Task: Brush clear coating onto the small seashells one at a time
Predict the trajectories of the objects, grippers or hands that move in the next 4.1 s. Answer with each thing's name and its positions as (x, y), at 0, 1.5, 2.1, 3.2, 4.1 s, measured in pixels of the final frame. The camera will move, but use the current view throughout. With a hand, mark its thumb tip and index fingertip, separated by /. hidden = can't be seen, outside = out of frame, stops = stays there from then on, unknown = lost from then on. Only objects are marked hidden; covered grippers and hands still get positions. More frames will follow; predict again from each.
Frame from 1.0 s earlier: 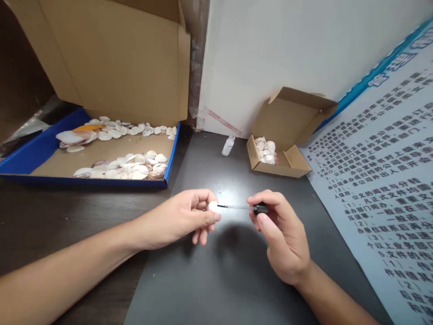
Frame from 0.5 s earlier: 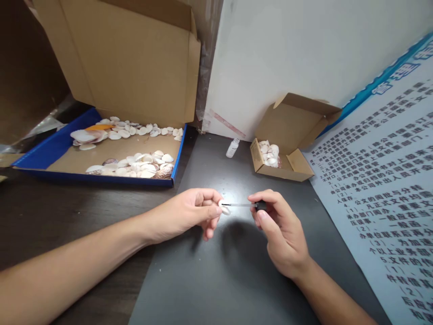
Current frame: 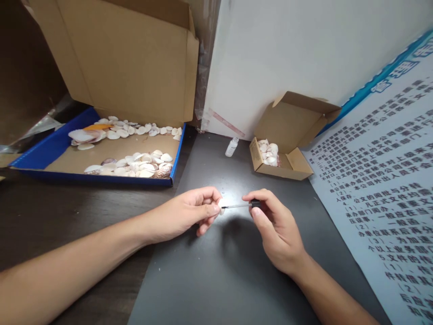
coating brush with black cap handle: (244, 206) (247, 203) (248, 209) (247, 210) (248, 213)
left hand: (225, 207)/(219, 212) (230, 208)/(219, 217) (230, 212)/(223, 220) (230, 210)/(222, 218) (226, 217)/(221, 223)
right hand: (254, 208)/(245, 202) (255, 207)/(246, 203) (253, 206)/(248, 210) (254, 212)/(253, 208) (252, 202)/(255, 213)

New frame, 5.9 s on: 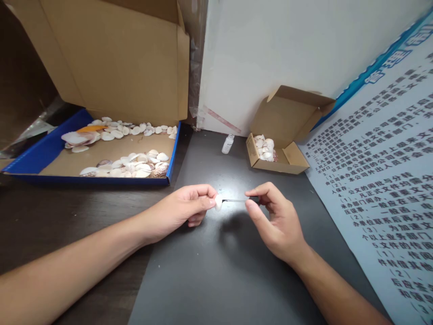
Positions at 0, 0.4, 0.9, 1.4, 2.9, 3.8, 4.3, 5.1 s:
small white seashell: (218, 202) (218, 200) (218, 198) (217, 198) (216, 194) stops
coating brush with black cap handle: (244, 200) (247, 198) (246, 201) (242, 201) (240, 208) (242, 212) (241, 207) (240, 207)
left hand: (221, 200)/(215, 208) (220, 198)/(215, 207) (221, 197)/(215, 205) (220, 197)/(212, 204) (221, 195)/(208, 205) (219, 194)/(207, 203) (218, 193)/(209, 202) (217, 191)/(210, 201)
right hand: (249, 204)/(248, 200) (251, 202)/(250, 199) (248, 204)/(249, 203) (245, 205)/(248, 204) (243, 215)/(245, 210) (244, 218)/(249, 217) (244, 213)/(248, 212) (245, 213)/(248, 210)

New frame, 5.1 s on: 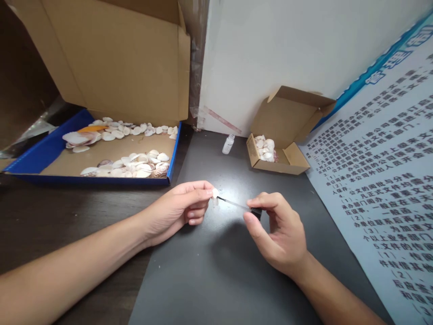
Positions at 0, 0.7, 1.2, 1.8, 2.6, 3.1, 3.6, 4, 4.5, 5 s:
small white seashell: (215, 193) (215, 193) (216, 195) (218, 199) (220, 199) (220, 197) (218, 194) (223, 202) (220, 198) (219, 196)
left hand: (217, 191)/(211, 201) (217, 193)/(207, 202) (217, 194)/(207, 202) (218, 196)/(209, 202) (222, 197)/(215, 205) (220, 194)/(214, 202) (220, 193)/(215, 201) (224, 201)/(220, 208) (223, 197)/(216, 206) (220, 194)/(213, 200)
right hand: (245, 213)/(248, 210) (243, 219)/(247, 216) (243, 218)/(247, 218) (243, 212)/(246, 208) (240, 214)/(244, 214) (241, 214)/(245, 213) (244, 206)/(251, 215) (244, 201)/(250, 215) (245, 194)/(251, 208) (244, 209)/(246, 210)

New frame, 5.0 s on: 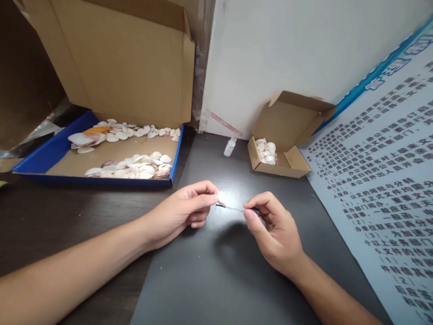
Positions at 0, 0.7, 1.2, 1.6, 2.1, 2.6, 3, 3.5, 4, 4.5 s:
small white seashell: (221, 198) (218, 205) (219, 205) (217, 205) (216, 205) (217, 205) (219, 205) (216, 204) (214, 207) (215, 204)
left hand: (222, 196)/(216, 202) (221, 203)/(212, 207) (221, 201)/(214, 207) (220, 205)/(212, 206) (219, 205)/(213, 207) (223, 203)/(214, 210) (224, 205)/(215, 213) (221, 205)/(215, 209) (216, 207)/(213, 208) (216, 204)/(213, 204)
right hand: (246, 211)/(248, 212) (247, 210)/(249, 211) (248, 212)/(250, 212) (247, 213)/(248, 212) (243, 215)/(243, 213) (244, 215)/(247, 216) (247, 212)/(249, 212) (246, 216)/(249, 215) stops

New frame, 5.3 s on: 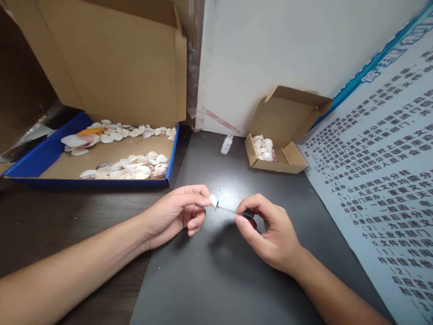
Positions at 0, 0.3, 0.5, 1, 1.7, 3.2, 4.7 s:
left hand: (213, 202)/(208, 205) (214, 202)/(208, 205) (214, 201)/(207, 204) (213, 201)/(206, 205) (211, 202)/(205, 204) (212, 205)/(209, 207) (209, 211)/(207, 211)
right hand: (238, 218)/(239, 218) (238, 220)/(240, 226) (240, 219)/(242, 220) (236, 222)/(238, 224) (236, 222)/(241, 227) (238, 217)/(242, 220) (239, 217)/(242, 221)

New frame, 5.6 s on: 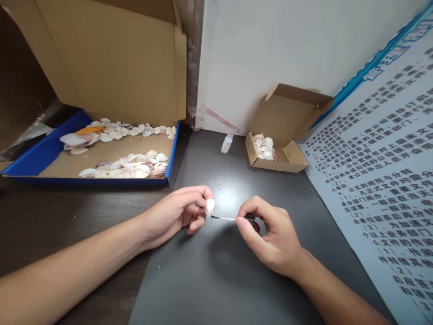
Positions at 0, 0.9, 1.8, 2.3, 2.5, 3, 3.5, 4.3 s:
small white seashell: (210, 207) (209, 223) (215, 246) (215, 239) (215, 240) (218, 242) (217, 236) (220, 214)
coating brush with black cap handle: (235, 219) (243, 233) (245, 240) (247, 233) (248, 236) (248, 240) (249, 230) (246, 218)
left hand: (209, 205)/(207, 207) (207, 221)/(208, 221) (214, 246)/(222, 245) (214, 236)/(216, 235) (214, 237)/(217, 235) (217, 239)/(220, 238) (215, 232)/(216, 233) (222, 215)/(214, 215)
right hand: (237, 219)/(242, 225) (240, 217)/(249, 231) (226, 241)/(223, 242) (231, 234)/(230, 234) (229, 237)/(226, 234) (229, 238)/(228, 240) (236, 225)/(235, 225) (243, 211)/(244, 215)

